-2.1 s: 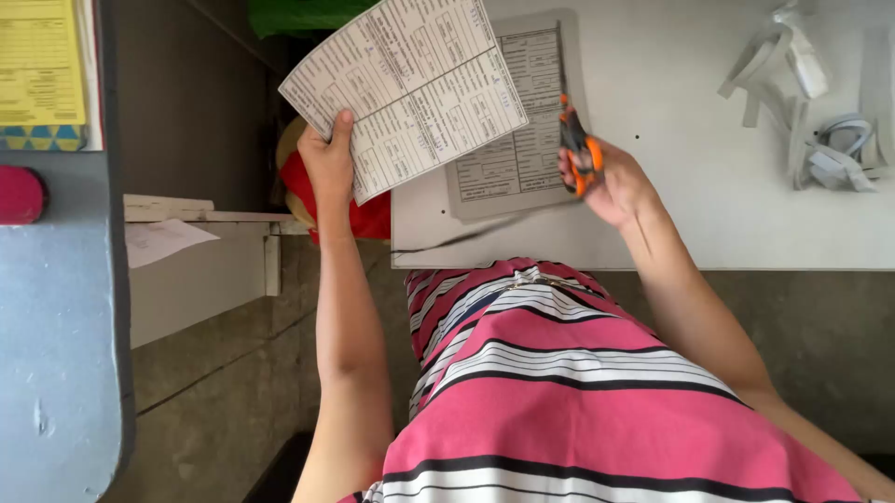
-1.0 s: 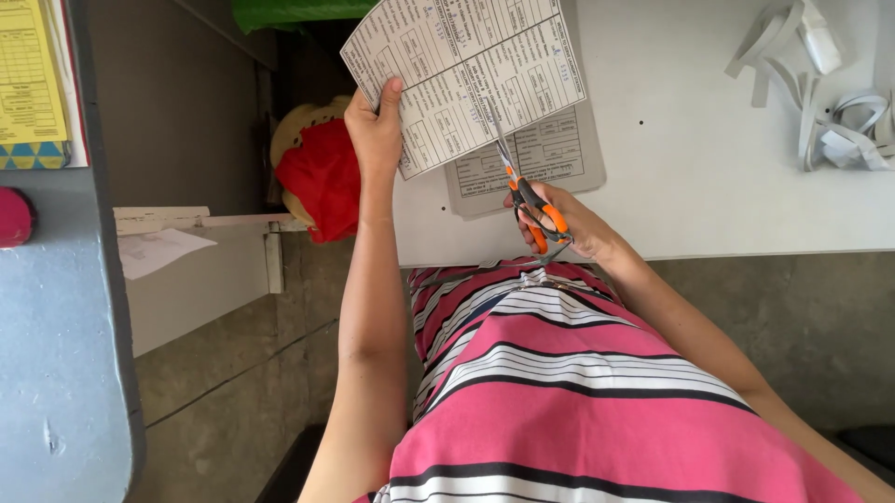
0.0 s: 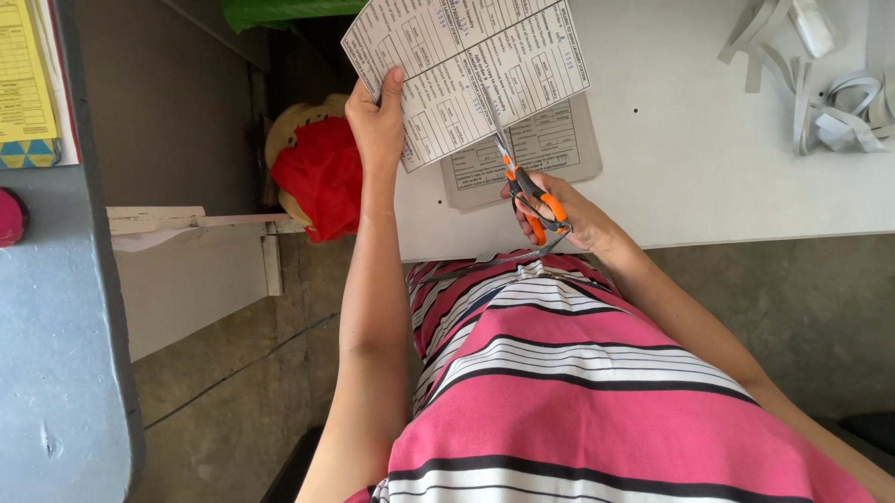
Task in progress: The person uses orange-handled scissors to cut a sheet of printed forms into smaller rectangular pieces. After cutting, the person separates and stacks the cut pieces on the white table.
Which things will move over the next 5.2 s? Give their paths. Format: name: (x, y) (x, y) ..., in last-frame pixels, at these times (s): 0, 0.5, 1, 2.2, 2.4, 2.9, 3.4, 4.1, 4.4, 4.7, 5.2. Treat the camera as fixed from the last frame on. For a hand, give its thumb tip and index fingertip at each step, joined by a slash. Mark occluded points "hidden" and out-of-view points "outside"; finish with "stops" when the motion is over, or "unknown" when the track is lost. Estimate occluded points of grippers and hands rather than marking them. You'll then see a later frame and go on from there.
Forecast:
printed form sheet: (467, 63) (467, 61) (469, 61) (467, 62) (467, 61) (484, 69) (486, 69) (500, 80) (499, 81) (499, 84) (504, 97)
left hand: (398, 73)/(400, 78) (399, 71)/(400, 76) (399, 72)/(401, 77) (399, 70)/(401, 79) (400, 70)/(402, 76) (420, 76)/(418, 92) (423, 76)/(422, 89) (438, 86)/(437, 96) (439, 88)/(438, 98) (440, 89)/(439, 100) (447, 103)/(445, 112)
right hand: (516, 197)/(505, 197) (516, 197)/(504, 197) (516, 197)/(504, 196) (511, 198)/(505, 201) (508, 201)/(505, 202) (515, 182)/(502, 191) (512, 185)/(512, 193) (518, 174)/(513, 186) (512, 179)/(514, 189) (509, 184)/(514, 190) (514, 170)/(511, 183)

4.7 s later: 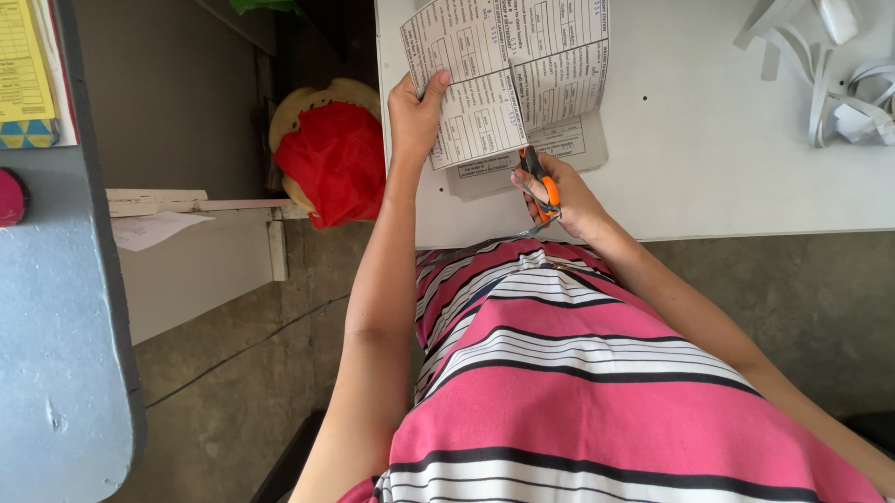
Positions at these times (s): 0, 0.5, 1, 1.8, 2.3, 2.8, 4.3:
orange-handled scissors: (530, 159) (535, 160) (532, 166) (529, 133) (529, 135) (528, 134) (529, 123)
printed form sheet: (506, 70) (511, 84) (506, 86) (511, 97) (510, 97) (508, 99) (486, 113)
left hand: (446, 75)/(444, 86) (453, 89)/(451, 99) (451, 94)/(449, 100) (456, 104)/(453, 115) (459, 104)/(456, 115) (458, 104)/(455, 116) (468, 114)/(463, 122)
right hand: (515, 174)/(520, 180) (520, 160)/(517, 173) (511, 167)/(512, 172) (517, 135)/(511, 155) (516, 138)/(507, 155) (512, 141)/(513, 154) (512, 124)/(519, 144)

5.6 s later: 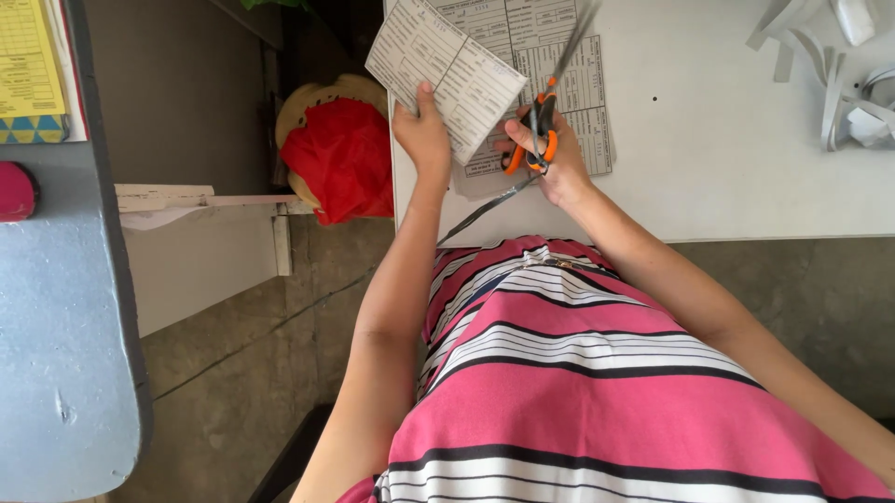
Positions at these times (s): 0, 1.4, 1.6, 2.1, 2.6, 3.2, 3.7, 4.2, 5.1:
orange-handled scissors: (545, 103) (605, 69) (607, 68) (602, 75) (513, 173) (512, 174) (520, 151) (519, 151) (507, 158)
printed form sheet: (446, 77) (494, 99) (491, 97) (479, 84) (439, 51) (440, 49) (483, 61) (482, 61) (470, 70)
left hand: (423, 86)/(426, 90) (450, 121)/(449, 108) (450, 130)/(451, 112) (449, 119)/(447, 110) (415, 80)/(411, 78) (418, 81)/(413, 79) (458, 91)/(453, 83) (457, 92)/(454, 84) (447, 103)/(443, 92)
right hand: (512, 129)/(518, 118) (567, 100)/(586, 70) (568, 98)/(586, 68) (563, 98)/(583, 73) (509, 187)/(507, 201) (506, 187)/(510, 202) (511, 162)/(506, 176) (511, 163)/(509, 176) (498, 175)/(507, 186)

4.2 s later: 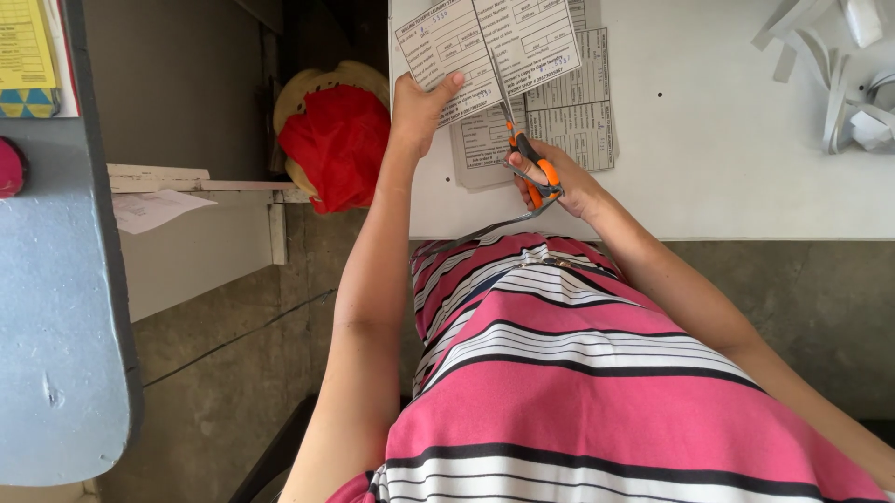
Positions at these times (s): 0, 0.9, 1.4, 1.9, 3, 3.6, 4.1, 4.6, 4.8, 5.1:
orange-handled scissors: (520, 142) (508, 150) (502, 151) (499, 151) (500, 145) (501, 145) (499, 143) stops
printed form sheet: (485, 50) (473, 59) (474, 76) (468, 80) (450, 104) (450, 104) (446, 107) (455, 110) stops
left hand: (459, 81)/(456, 73) (449, 92)/(444, 81) (451, 111)/(448, 99) (448, 110)/(447, 98) (465, 119)/(453, 109) (464, 120)/(453, 111) (459, 120)/(449, 111) (467, 128)/(460, 116) stops
right hand: (513, 154)/(509, 168) (499, 167)/(507, 179) (493, 160)/(494, 179) (488, 164)/(495, 180) (482, 143)/(491, 167) (479, 148)/(495, 168) (484, 148)/(498, 164) (484, 134)/(492, 156) stops

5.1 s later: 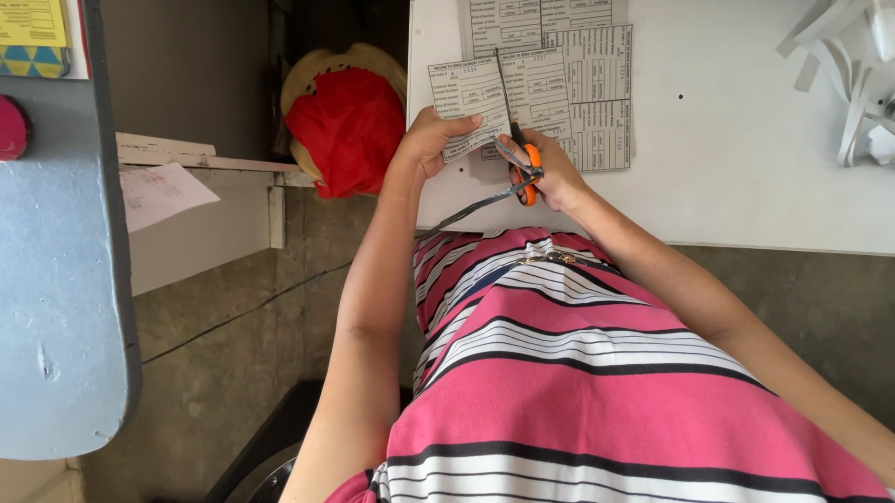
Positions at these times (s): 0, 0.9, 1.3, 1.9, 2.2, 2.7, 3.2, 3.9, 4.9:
orange-handled scissors: (516, 133) (537, 124) (543, 123) (607, 142) (622, 155) (618, 155) (617, 152) (634, 143) (659, 123)
printed form sheet: (468, 103) (452, 98) (448, 97) (452, 84) stops
printed form half-sheet: (598, 98) (598, 98) (598, 98) (598, 98) (598, 98) (598, 98) (609, 105) (597, 8) (559, 103)
left hand: (480, 120)/(473, 108) (447, 120)/(421, 87) (451, 115)/(399, 69) (579, 64)/(593, 26) (586, 78)/(596, 5) (582, 85)/(589, 47) (608, 76)/(618, 59) outside (526, 91)/(520, 79)
right hand: (496, 131)/(507, 151) (517, 135)/(523, 143) (521, 135)/(528, 142) (580, 149)/(585, 145) (595, 163)/(604, 151) (589, 160)/(602, 150) (584, 162)/(607, 149) (596, 152)/(616, 137) (615, 139)/(643, 125)

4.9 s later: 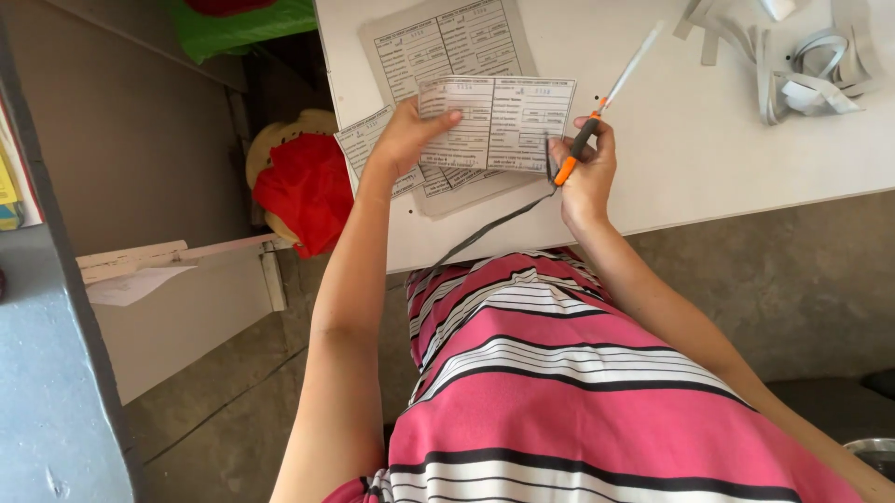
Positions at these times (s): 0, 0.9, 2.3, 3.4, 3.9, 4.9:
orange-handled scissors: (592, 122) (584, 145) (584, 145) (587, 138) (563, 160) (535, 132)
printed form half-sheet: (494, 123) (534, 23) (518, 40) (499, 37) (496, 21) (527, 33)
left hand: (459, 120)/(454, 108) (496, 26)/(490, 17) (470, 67)/(476, 43) (457, 67)/(448, 65) (449, 38)/(439, 35) (482, 47)/(473, 42)
right hand: (554, 144)/(577, 126) (586, 98)/(624, 38) (562, 47)/(546, 16) (586, 174)/(602, 141) (568, 165)/(543, 175) (530, 142)/(517, 149)

